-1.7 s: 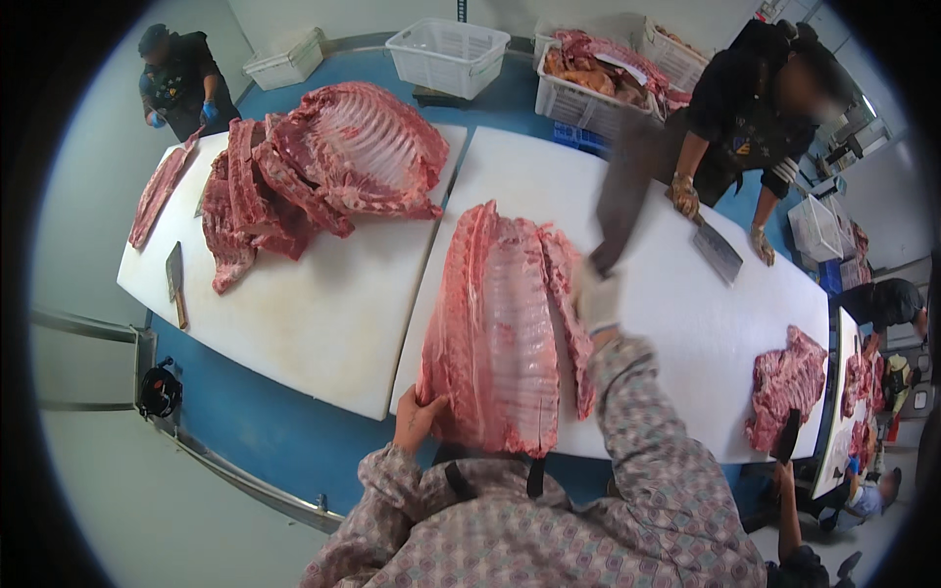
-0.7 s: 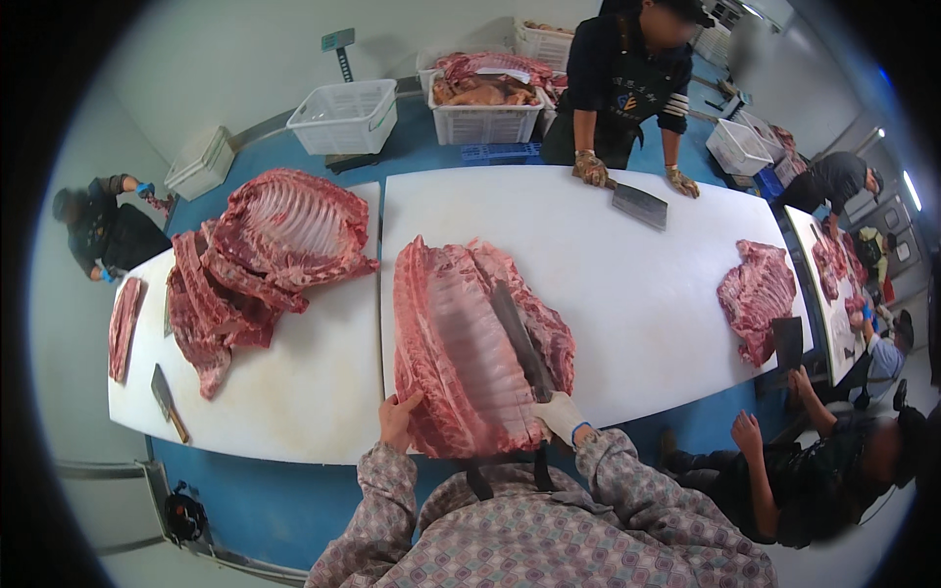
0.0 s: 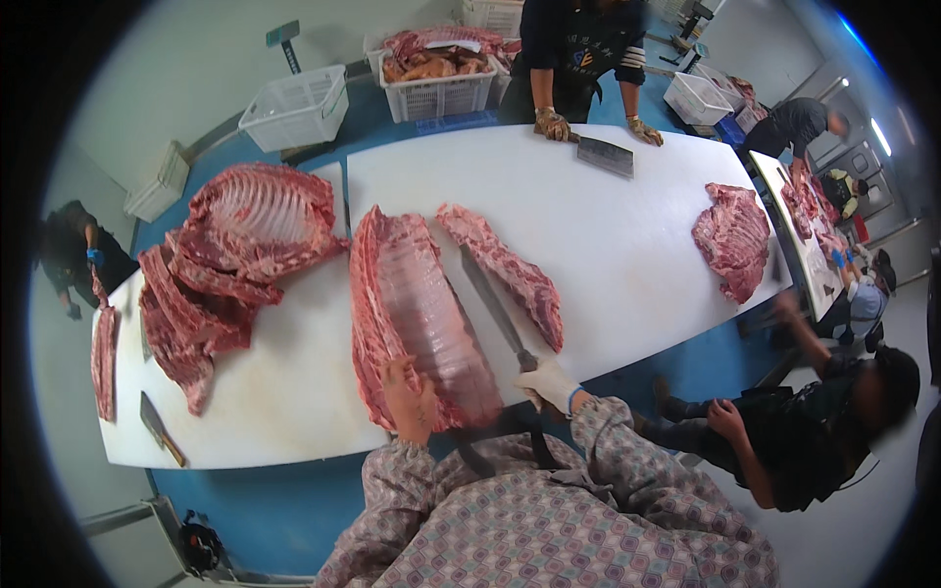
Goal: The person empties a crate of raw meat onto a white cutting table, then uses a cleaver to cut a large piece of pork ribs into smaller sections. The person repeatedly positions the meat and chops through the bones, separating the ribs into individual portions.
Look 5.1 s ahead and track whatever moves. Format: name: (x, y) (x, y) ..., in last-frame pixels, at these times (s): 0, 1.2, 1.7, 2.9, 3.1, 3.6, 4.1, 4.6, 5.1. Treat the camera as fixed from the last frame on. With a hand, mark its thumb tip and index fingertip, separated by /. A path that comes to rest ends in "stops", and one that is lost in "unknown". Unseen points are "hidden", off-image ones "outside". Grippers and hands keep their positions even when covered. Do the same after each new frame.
large dark cleaver: (494, 303) (561, 311) (672, 121) (605, 333) (591, 323) (569, 220) (549, 296) (514, 268) (553, 18)
meaty strip of pork rib: (512, 272) (506, 274) (506, 274) (507, 263) (508, 260) (510, 263) (488, 249) (483, 240) (504, 255)
left hand: (422, 376)/(412, 359) (539, 368)/(532, 353) (537, 383)/(530, 372) (541, 344)/(530, 333) (523, 353)/(516, 342) (525, 359)/(514, 354) (535, 375)/(521, 362) (536, 375)/(521, 368) (539, 383)/(521, 374)
right hand: (516, 380)/(526, 384) (580, 360)/(589, 371) (631, 225)/(635, 256) (621, 384)/(628, 393) (610, 377)/(618, 385) (589, 299)/(595, 308) (568, 348)/(580, 359) (532, 315)/(548, 324) (504, 138)/(512, 158)

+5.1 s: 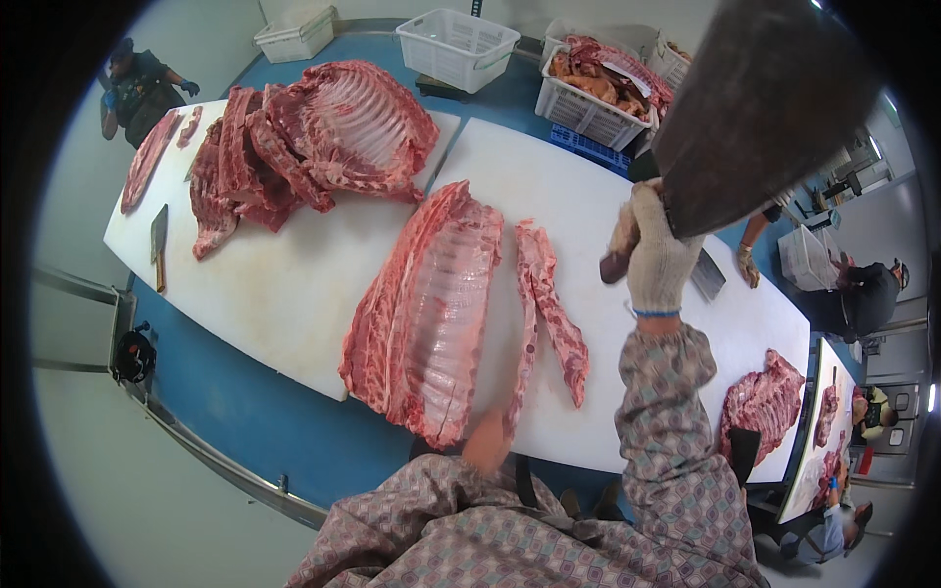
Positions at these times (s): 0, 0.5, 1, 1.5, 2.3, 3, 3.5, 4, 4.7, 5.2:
large dark cleaver: (750, 118) (589, 176) (554, 266) (526, 262) (546, 419) (568, 473) (584, 446) (576, 410) (585, 381) (540, 406)
thin strip of rib bone: (528, 335) (522, 337) (511, 339) (494, 362) (608, 255) (668, 328) stops
meaty strip of pork rib: (554, 312) (551, 310) (550, 353) (581, 328) (659, 406) (541, 317) (529, 318) (535, 333) (534, 341) (534, 341)
left hand: (510, 433)/(500, 415) (502, 445)/(500, 433) (479, 455)/(487, 438) (455, 460)/(471, 440) (735, 233)/(744, 233) (568, 371)/(582, 361) (517, 416)/(531, 409) (521, 414)/(516, 387) (477, 464)/(482, 444) (482, 429)/(481, 408)
right hand: (629, 203)/(624, 228) (569, 253)/(570, 269) (539, 323)/(542, 337) (512, 323)/(515, 335) (536, 483)/(538, 487) (547, 525)/(547, 528) (562, 501)/(564, 507) (552, 473)/(555, 480) (543, 448)/(541, 452) (507, 457)/(508, 463)

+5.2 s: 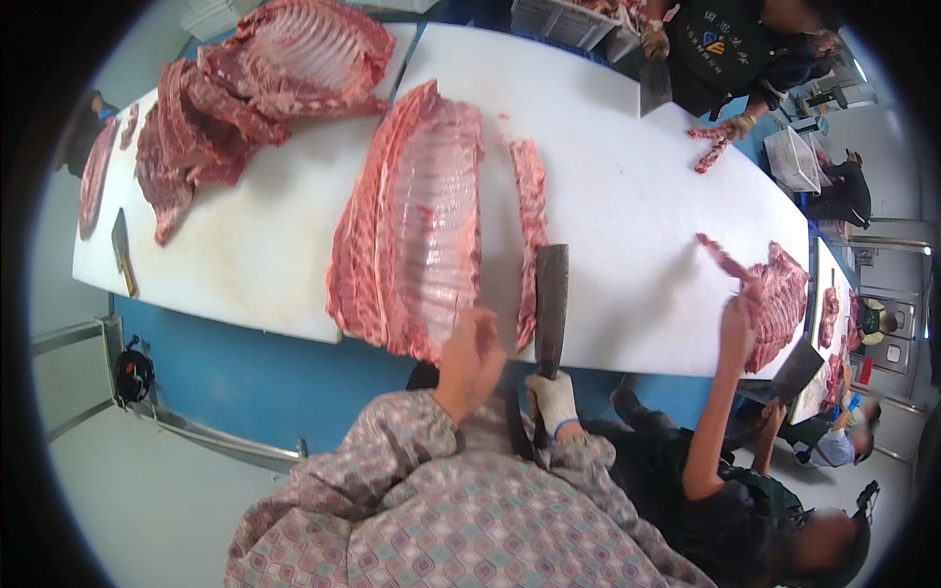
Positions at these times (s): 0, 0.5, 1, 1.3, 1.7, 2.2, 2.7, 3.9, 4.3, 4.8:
large dark cleaver: (551, 309) (555, 324) (599, 266) (810, 235) (608, 191) (567, 205) (562, 177) (620, 333) (618, 339) (625, 341)
large rack of pork ribs: (407, 223) (407, 223) (407, 223) (407, 223) (407, 223) (407, 223) (407, 223) (407, 223) (407, 223) (426, 220)
meaty strip of pork rib: (531, 235) (528, 224) (526, 231) (528, 231) (538, 229) (538, 219) (526, 216) (671, 234) (703, 260) (648, 211)
left hand: (495, 342)/(490, 318) (522, 327)/(521, 296) (503, 343)/(501, 327) (512, 342)/(510, 332) (520, 338)/(514, 330) (497, 340)/(488, 334) (480, 343)/(477, 336) (730, 193)/(721, 191) (806, 238)/(800, 233) (412, 189)/(408, 165)
right hand: (524, 370)/(527, 376) (542, 391)/(543, 394) (585, 349)/(590, 360) (635, 256)/(636, 257) (577, 279)/(578, 295) (549, 271)/(551, 279) (557, 217)/(561, 227) (591, 387)/(593, 392) stops

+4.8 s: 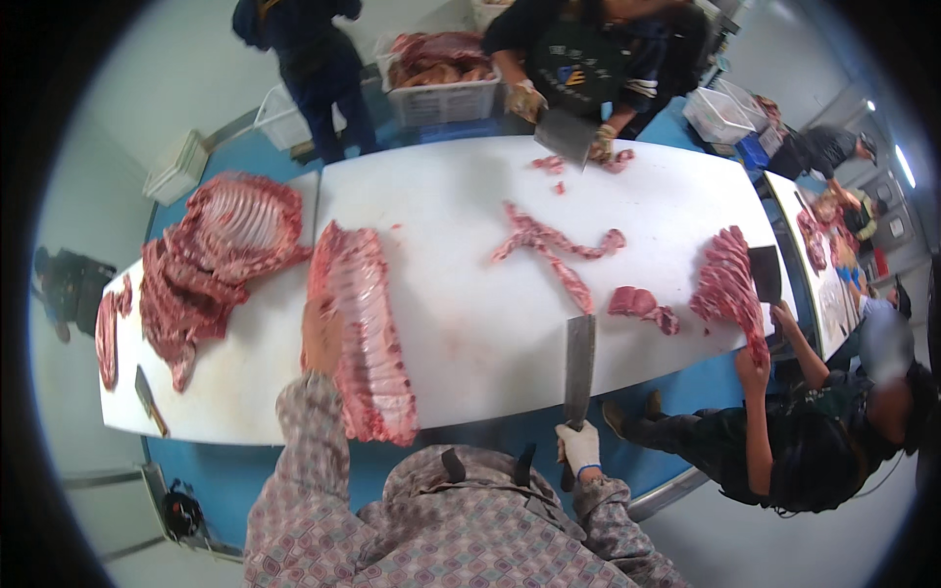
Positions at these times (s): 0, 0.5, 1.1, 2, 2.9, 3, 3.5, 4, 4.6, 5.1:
large dark cleaver: (579, 370) (476, 371) (459, 374) (445, 374) (376, 289) (367, 287) (318, 244) (461, 359) (466, 366) (460, 355)
large rack of pork ribs: (362, 331) (370, 338) (376, 332) (360, 332) (367, 330) (363, 331) (288, 284) (338, 327) (344, 326) (355, 336)
left hand: (339, 311)/(331, 294) (340, 400)/(317, 391) (340, 386)/(338, 394) (330, 388)/(329, 383) (356, 382)/(357, 386) (351, 379)/(353, 381) (285, 320)/(279, 313) (311, 375)/(300, 365) (296, 389)/(293, 395) (328, 406)/(326, 401)
right hand: (559, 424)/(563, 429) (476, 435)/(487, 438) (463, 433)/(482, 430) (470, 427)/(487, 416) (387, 365)/(396, 338) (381, 365)/(391, 340) (324, 328)/(324, 320) (469, 433)/(469, 424) (489, 440)/(486, 428) (461, 412)/(471, 422)

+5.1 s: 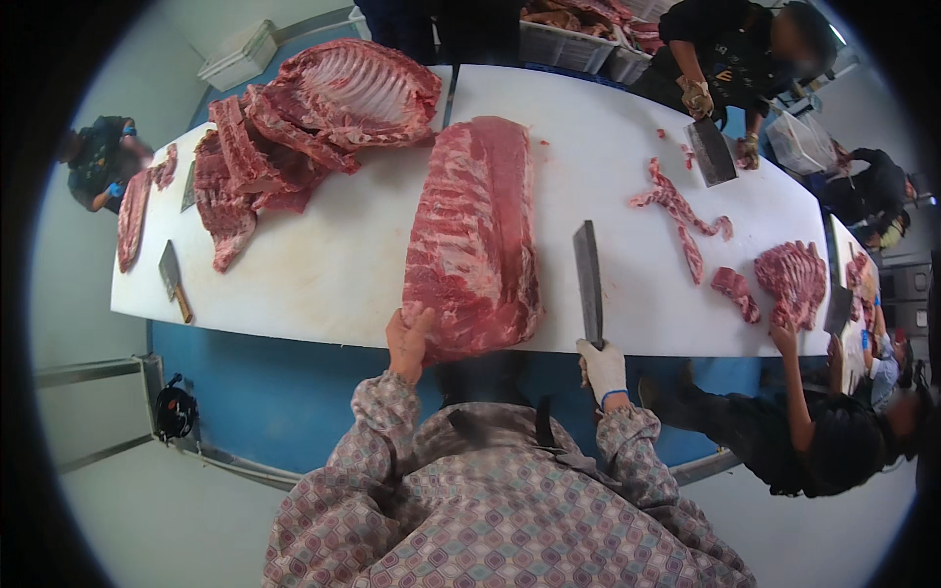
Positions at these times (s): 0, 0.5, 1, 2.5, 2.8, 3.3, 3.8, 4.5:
large dark cleaver: (590, 285) (565, 302) (554, 332) (535, 340) (644, 237) (537, 357) (830, 307) (551, 312)
left hand: (428, 310)/(424, 303) (448, 303)/(440, 304) (444, 314)/(428, 312) (443, 329)/(425, 316) (444, 324)/(423, 312) (444, 324)/(422, 317) (437, 320)/(417, 315) (421, 311)/(414, 308)
right hand: (578, 341)/(582, 354) (529, 367)/(527, 388) (525, 395)/(525, 408) (513, 396)/(515, 405) (575, 360)/(571, 372) (513, 405)/(513, 413) (738, 313)/(740, 311) (517, 393)/(520, 403)

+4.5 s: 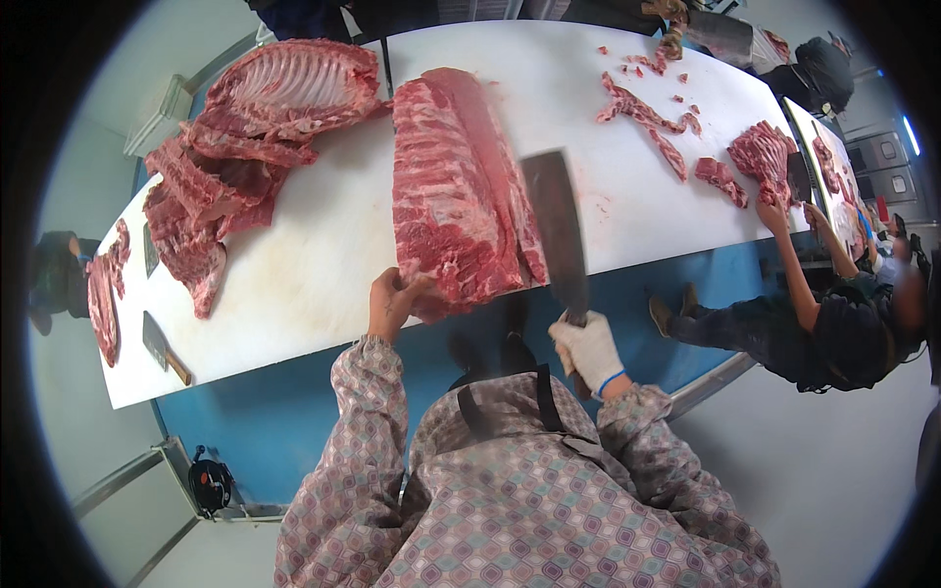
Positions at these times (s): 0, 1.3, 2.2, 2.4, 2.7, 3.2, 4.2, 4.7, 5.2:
large dark cleaver: (557, 235) (565, 190) (527, 228) (600, 33) outside hidden (705, 8) (563, 50) (480, 96)
large rack of pork ribs: (460, 191) (459, 192) (446, 207) (444, 212) (442, 210) (440, 221) (431, 224) stops
left hand: (422, 280)/(414, 280) (441, 294)/(428, 295) (420, 314)/(413, 307) (420, 314)/(416, 307) (422, 317)/(416, 314) (420, 324)/(416, 318) (409, 333)/(408, 331) stops
right hand: (550, 329)/(556, 338) (567, 232)/(578, 235) (526, 292)/(531, 276) (572, 169)/(584, 147) (567, 88)/(574, 71) outside (501, 99)/(509, 102) outside (500, 192)/(502, 194)

